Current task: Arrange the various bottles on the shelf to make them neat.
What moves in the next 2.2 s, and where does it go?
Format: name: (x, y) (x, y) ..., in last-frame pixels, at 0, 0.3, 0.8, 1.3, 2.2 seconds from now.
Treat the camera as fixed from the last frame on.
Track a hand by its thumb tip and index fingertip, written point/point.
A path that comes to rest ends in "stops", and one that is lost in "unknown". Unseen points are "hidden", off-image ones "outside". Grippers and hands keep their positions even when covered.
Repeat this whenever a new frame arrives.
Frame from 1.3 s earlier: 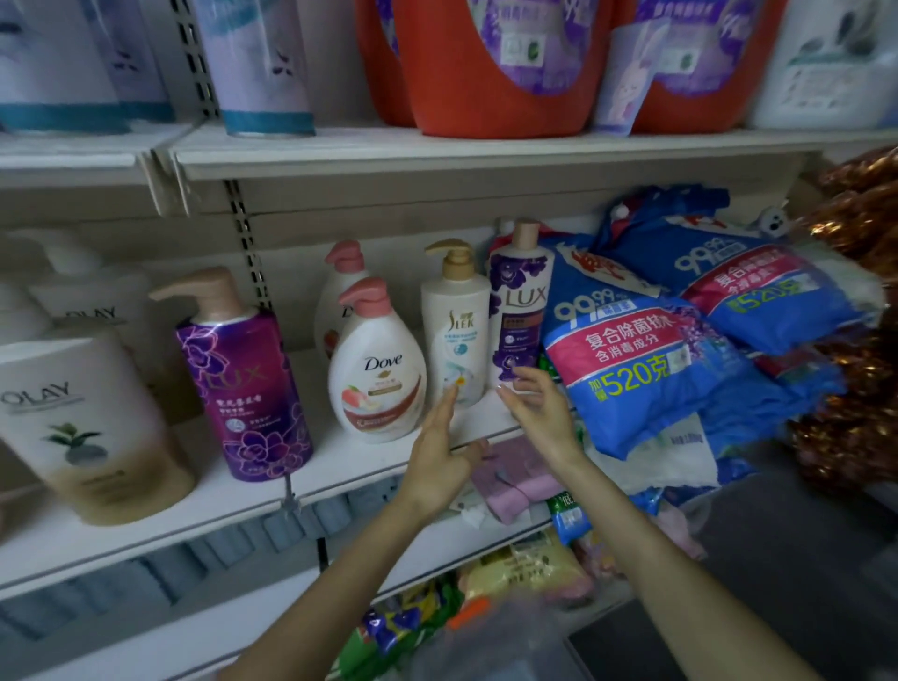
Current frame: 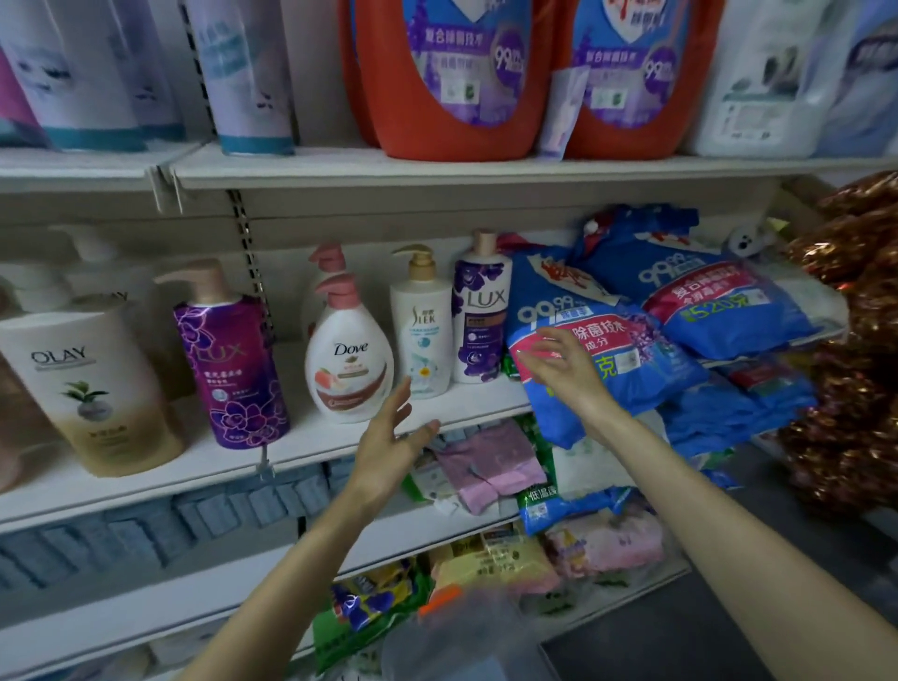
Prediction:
left hand: (435, 419)/(409, 374) (462, 379)/(445, 356) (495, 350)/(466, 331) (496, 350)/(474, 328) (500, 347)/(467, 336)
right hand: (519, 353)/(532, 332) (499, 297)/(516, 269) (477, 286)/(481, 261) (482, 287)/(481, 260) (489, 288)/(488, 260)

